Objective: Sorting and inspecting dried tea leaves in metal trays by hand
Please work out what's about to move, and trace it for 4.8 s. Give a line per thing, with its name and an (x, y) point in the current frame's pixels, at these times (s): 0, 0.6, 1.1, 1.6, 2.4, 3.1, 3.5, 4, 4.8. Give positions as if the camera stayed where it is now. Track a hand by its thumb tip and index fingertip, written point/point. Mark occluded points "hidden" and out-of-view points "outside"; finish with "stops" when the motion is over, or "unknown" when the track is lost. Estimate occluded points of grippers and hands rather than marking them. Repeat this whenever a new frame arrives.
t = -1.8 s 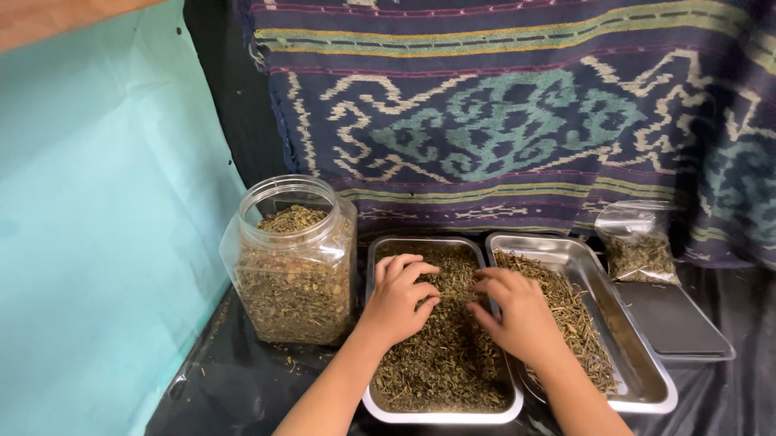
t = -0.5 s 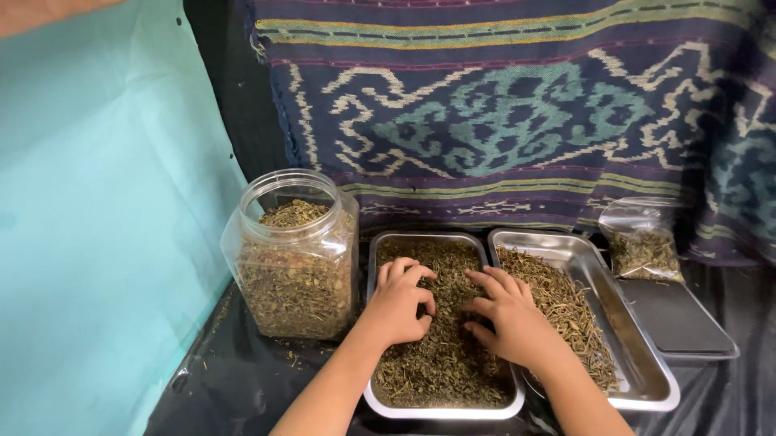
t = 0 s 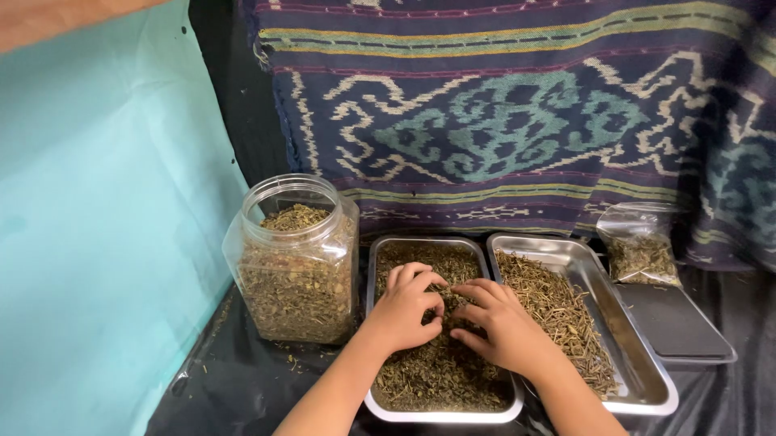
left hand: (439, 319)/(433, 322) (414, 294)/(433, 283) (434, 300)/(432, 301) (440, 345)/(440, 343) (443, 341)/(441, 340) (437, 295)/(435, 298) (404, 301)/(419, 283) (430, 306)/(428, 306) (431, 297)/(427, 295)
right hand: (454, 337)/(453, 320) (477, 320)/(468, 306) (500, 298)/(508, 276) (476, 329)/(471, 325) (478, 317)/(469, 309) (456, 348)/(474, 354) (496, 340)/(478, 339) (466, 340)/(450, 312) (476, 324)/(475, 308)

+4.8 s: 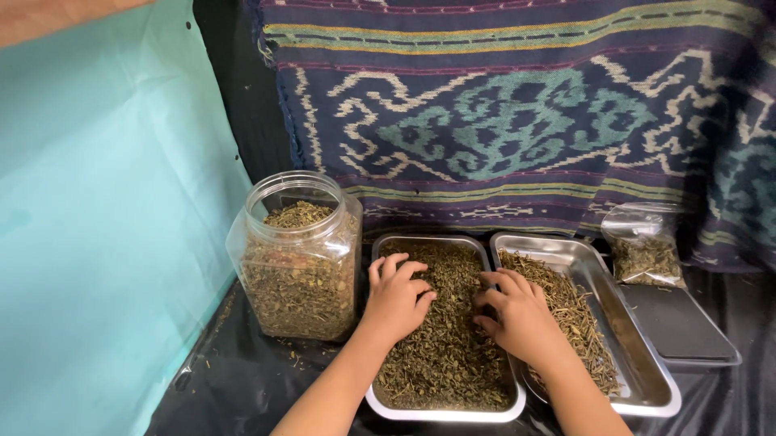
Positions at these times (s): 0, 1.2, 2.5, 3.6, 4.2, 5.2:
left hand: (434, 295)/(430, 293) (440, 302)/(448, 298) (439, 310)/(437, 304) (439, 311)/(438, 314) (455, 316)/(457, 313) (427, 306)/(433, 321)
right hand: (478, 322)/(478, 307) (475, 311)/(478, 308) (468, 334)/(471, 328) (498, 297)/(493, 289) (462, 325)/(464, 316) (464, 327)/(453, 290)

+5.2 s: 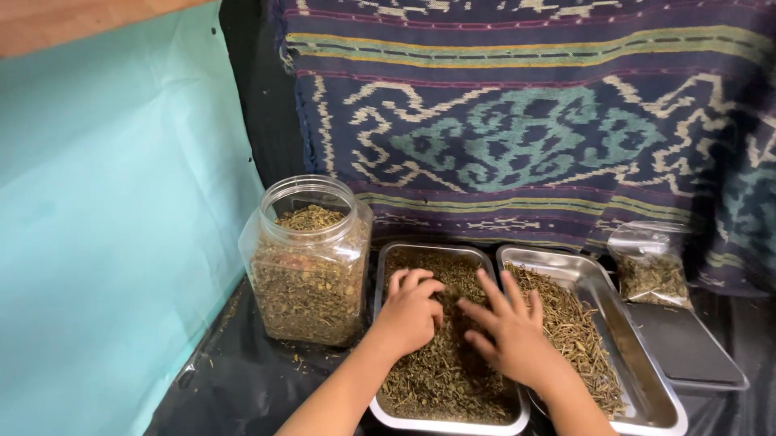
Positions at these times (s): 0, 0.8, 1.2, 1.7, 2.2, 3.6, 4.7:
left hand: (431, 315)/(437, 331) (426, 313)/(431, 309) (437, 322)/(442, 326) (462, 362)/(463, 315) (426, 292)/(425, 295) (461, 323)/(460, 315) (419, 309)/(418, 310)
right hand: (468, 338)/(458, 300) (470, 346)/(458, 322) (460, 349)/(456, 333) (475, 336)/(479, 327) (519, 313)/(537, 291) (468, 331)/(469, 321) (483, 346)/(480, 352)

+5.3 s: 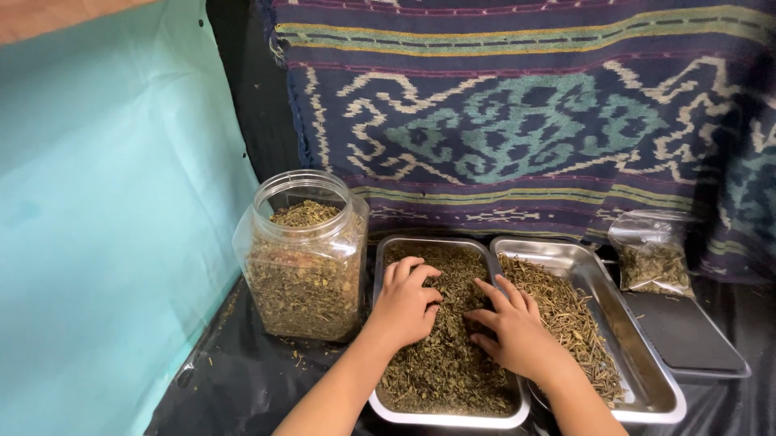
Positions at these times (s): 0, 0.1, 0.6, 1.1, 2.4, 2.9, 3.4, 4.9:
left hand: (436, 306)/(439, 301) (437, 309)/(439, 306) (459, 319)/(461, 312) (437, 305)/(454, 301) (432, 294)/(436, 281) (427, 326)/(440, 320) (439, 303)/(441, 306) (440, 303)/(442, 304)
right hand: (474, 338)/(466, 316) (474, 341)/(464, 318) (468, 325)/(463, 312) (485, 313)/(493, 311) (482, 332)/(484, 327) (478, 327)/(474, 320) (484, 316)/(485, 312) (476, 337)/(458, 316)

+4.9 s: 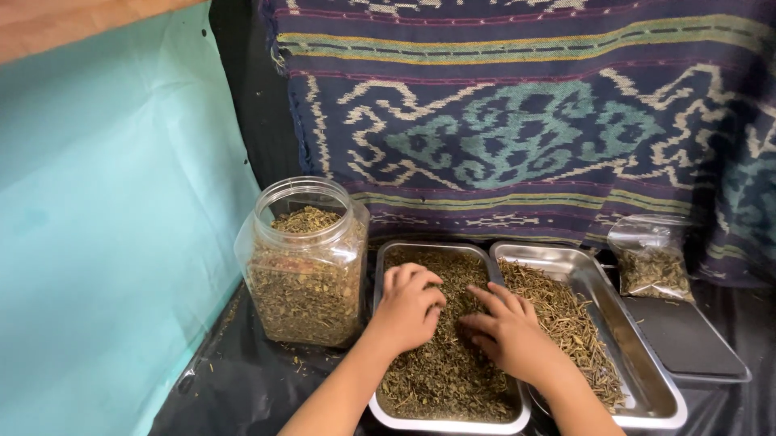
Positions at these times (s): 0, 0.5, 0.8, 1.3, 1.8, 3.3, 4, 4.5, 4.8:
left hand: (439, 308)/(441, 308) (445, 320)/(446, 319) (432, 314)/(444, 319) (440, 323)/(436, 327) (436, 305)/(438, 309) (446, 339)/(450, 289) (442, 319)/(451, 318) (446, 329)/(446, 329) (450, 327)/(454, 321)
right hand: (475, 342)/(458, 320) (487, 340)/(475, 314) (480, 346)/(470, 336) (478, 336)/(477, 330) (495, 341)/(460, 322) (496, 312)/(488, 303) (488, 329)/(480, 322) (500, 314)/(486, 304) (517, 310)/(515, 286)

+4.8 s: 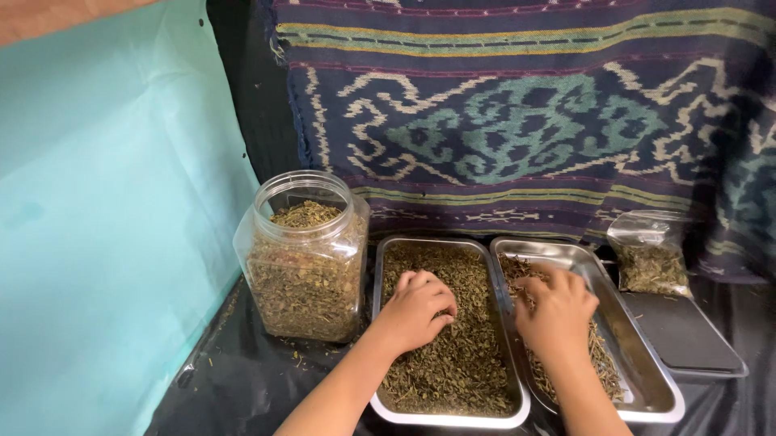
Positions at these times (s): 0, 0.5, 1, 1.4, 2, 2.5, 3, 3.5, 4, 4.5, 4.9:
left hand: (452, 322)/(456, 316) (418, 295)/(431, 268) (416, 305)/(428, 296) (413, 298)/(421, 292) (457, 317)/(454, 313) (457, 351)/(452, 341) (417, 298)/(423, 275) (428, 291)/(421, 259) (434, 307)/(431, 271) (415, 296)/(427, 288) (433, 302)/(436, 304)
right hand: (519, 306)/(517, 282) (468, 342)/(448, 315) (482, 357)/(469, 362) (478, 346)/(464, 333) (469, 329)/(465, 316) (510, 294)/(508, 292) (500, 317)/(490, 305) (474, 326)/(481, 315) (476, 325)/(473, 304) (474, 342)/(461, 303) (483, 326)/(472, 301)

